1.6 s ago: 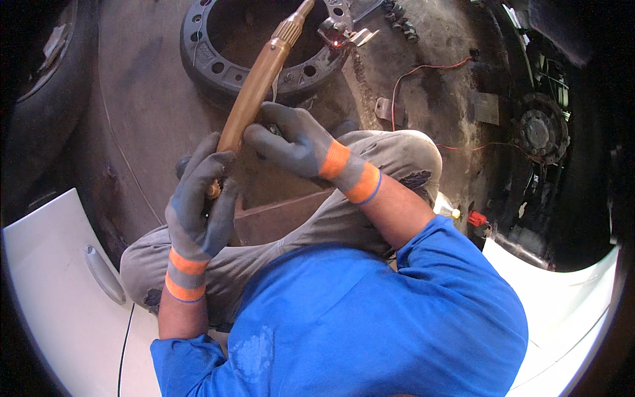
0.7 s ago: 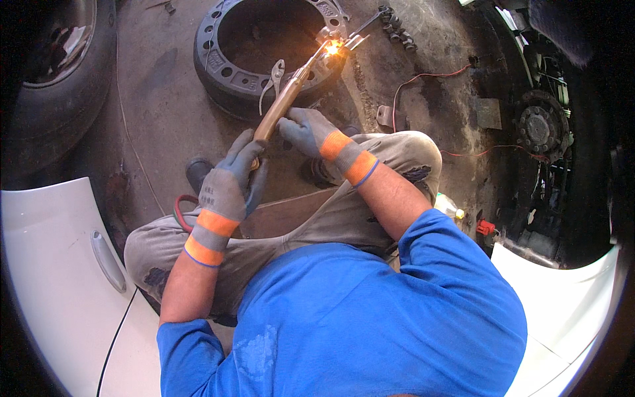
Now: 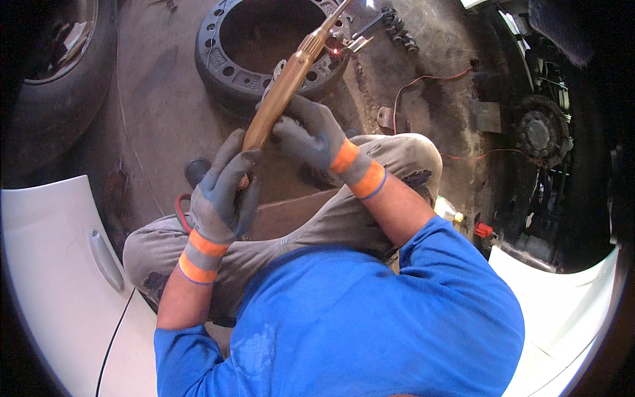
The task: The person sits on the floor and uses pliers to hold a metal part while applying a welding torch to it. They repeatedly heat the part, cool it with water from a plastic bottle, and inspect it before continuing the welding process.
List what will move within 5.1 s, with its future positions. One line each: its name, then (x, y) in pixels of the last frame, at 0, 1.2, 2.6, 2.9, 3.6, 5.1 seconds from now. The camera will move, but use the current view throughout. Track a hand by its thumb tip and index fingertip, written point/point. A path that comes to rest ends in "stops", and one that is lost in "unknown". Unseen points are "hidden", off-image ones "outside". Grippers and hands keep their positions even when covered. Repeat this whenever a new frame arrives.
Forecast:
brass welding torch: (280, 93) (288, 102) (290, 107) (285, 103) (283, 94) (289, 88)
left hand: (253, 174)/(252, 153) (274, 154)/(257, 136) (270, 160)/(257, 151) (265, 157)/(257, 146) (234, 191)/(232, 167) (239, 183)/(241, 163)
right hand: (279, 122)/(268, 111) (278, 118)/(288, 126) (364, 43)/(362, 51) (361, 40)/(357, 50) (299, 177)/(299, 177) (275, 105)/(269, 108)

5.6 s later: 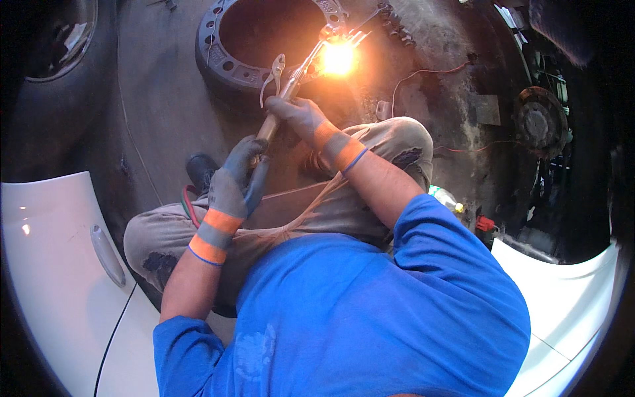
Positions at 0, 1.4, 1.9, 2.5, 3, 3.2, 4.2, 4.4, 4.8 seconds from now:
right hand: (268, 100)/(268, 111) (280, 96)/(280, 111) stops

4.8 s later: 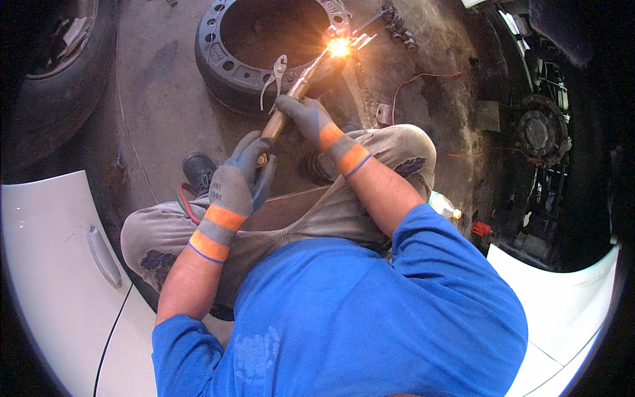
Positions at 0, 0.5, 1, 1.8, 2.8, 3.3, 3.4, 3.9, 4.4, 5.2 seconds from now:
brass welding torch: (291, 98) (290, 101) (273, 79) (233, 71) (242, 9) (243, 14) (246, 16) (258, 23) stops
plastic Sprite bottle: (443, 205) (443, 205) (443, 205) (443, 205) (443, 205) (443, 205) (437, 204) (427, 197) (508, 141) (265, 106)
left hand: (270, 161)/(267, 143) (269, 161)/(266, 142) (225, 158)/(218, 146) (221, 140)/(206, 130) (239, 35)/(223, 39) (232, 37)/(213, 35) (217, 26)/(204, 24) (257, 42)/(250, 22) (450, 151)/(473, 84) (280, 121)/(254, 82)
right hand: (277, 99)/(281, 113) (278, 100)/(280, 113) (249, 98)/(254, 88) (225, 96)/(229, 75) (261, 116)/(267, 110) (456, 182)/(454, 179) (444, 201)/(445, 205) (435, 181)/(437, 186) (536, 174)/(548, 154) (278, 100)/(263, 97)

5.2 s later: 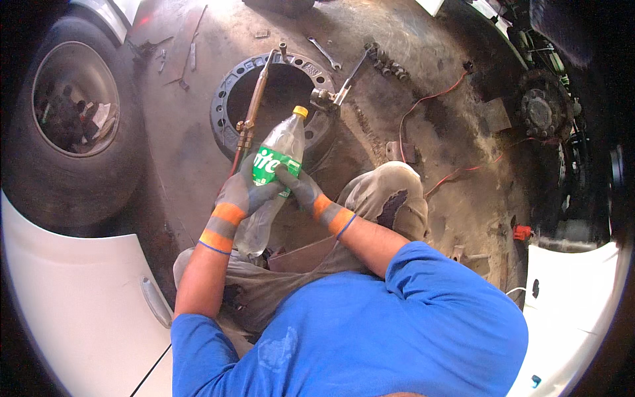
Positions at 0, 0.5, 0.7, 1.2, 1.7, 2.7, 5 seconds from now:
plastic Sprite bottle: (272, 174) (284, 173) (285, 171) (286, 168) (286, 168) (452, 141) hidden
left hand: (282, 185)/(258, 156) (296, 178)/(271, 159) (297, 176)/(273, 156) (298, 175)/(275, 149) (297, 174)/(274, 153) (421, 153)/(424, 101) (227, 130)/(221, 133)
right hand: (279, 167)/(271, 166) (300, 162)/(283, 169) (298, 162)/(284, 168) (300, 159)/(287, 167) (301, 158)/(287, 167) (476, 141)/(476, 122) (328, 93)/(347, 69)

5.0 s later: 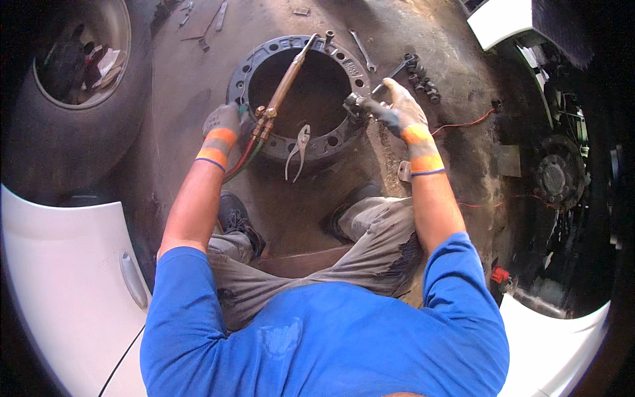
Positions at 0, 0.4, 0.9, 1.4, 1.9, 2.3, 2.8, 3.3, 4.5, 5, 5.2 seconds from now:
metal bracket part with socket: (358, 105) (360, 105) (384, 87) (348, 130) (349, 114) (345, 113) (341, 113) (351, 109) (339, 115) (337, 109) (337, 108)
steel pliers: (299, 149) (300, 145) (295, 132) (286, 158) (282, 156) (290, 149) (287, 142) (292, 143) (300, 139) stops
green lighter: (240, 102) (238, 118) stops
left hand: (243, 111)/(234, 113) (306, 171)/(292, 146) (295, 141)/(289, 139) (283, 164)/(283, 166) (289, 169)/(283, 165) (297, 164)/(294, 159) (288, 160)/(288, 147) (296, 161)/(293, 146) (291, 160)/(288, 148) (284, 159)/(285, 145) (284, 157)/(284, 144)
right hand: (368, 104)/(392, 83) (373, 122)/(383, 115) (392, 109)/(387, 96) (351, 155)/(340, 142) (354, 144)/(356, 128) (348, 143)/(344, 126) (353, 149)/(331, 127) (351, 152)/(332, 127) (320, 158)/(316, 129) (322, 146)/(330, 119) (322, 146)/(334, 117)

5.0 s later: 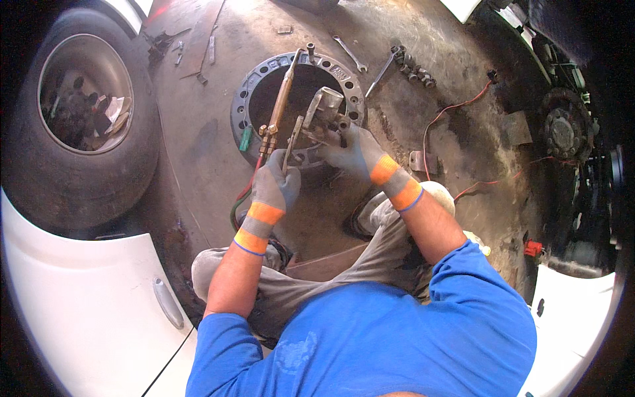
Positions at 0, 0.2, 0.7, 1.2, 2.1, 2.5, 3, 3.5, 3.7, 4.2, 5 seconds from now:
metal bracket part with socket: (325, 112) (325, 111) (324, 118) (322, 112) (317, 125) (325, 116) (328, 118) (316, 120) (317, 122) (322, 118) (318, 115)
left hand: (290, 167)/(289, 155) (290, 166)/(288, 155) (288, 169)/(288, 158) (287, 167)/(285, 157) (283, 172)/(284, 159) (285, 157)/(285, 145) (301, 159)/(296, 149) (290, 164)/(285, 159) (289, 168)/(288, 160) stops
right hand: (321, 149)/(325, 123) (321, 149)/(328, 121) (320, 160)/(321, 145) (319, 151)/(332, 123) (319, 170)/(316, 150) (320, 162)/(319, 142) (323, 156)/(320, 137) (308, 165)/(305, 143) (304, 168)/(298, 145) (311, 161)/(316, 149) (316, 152)/(316, 138)

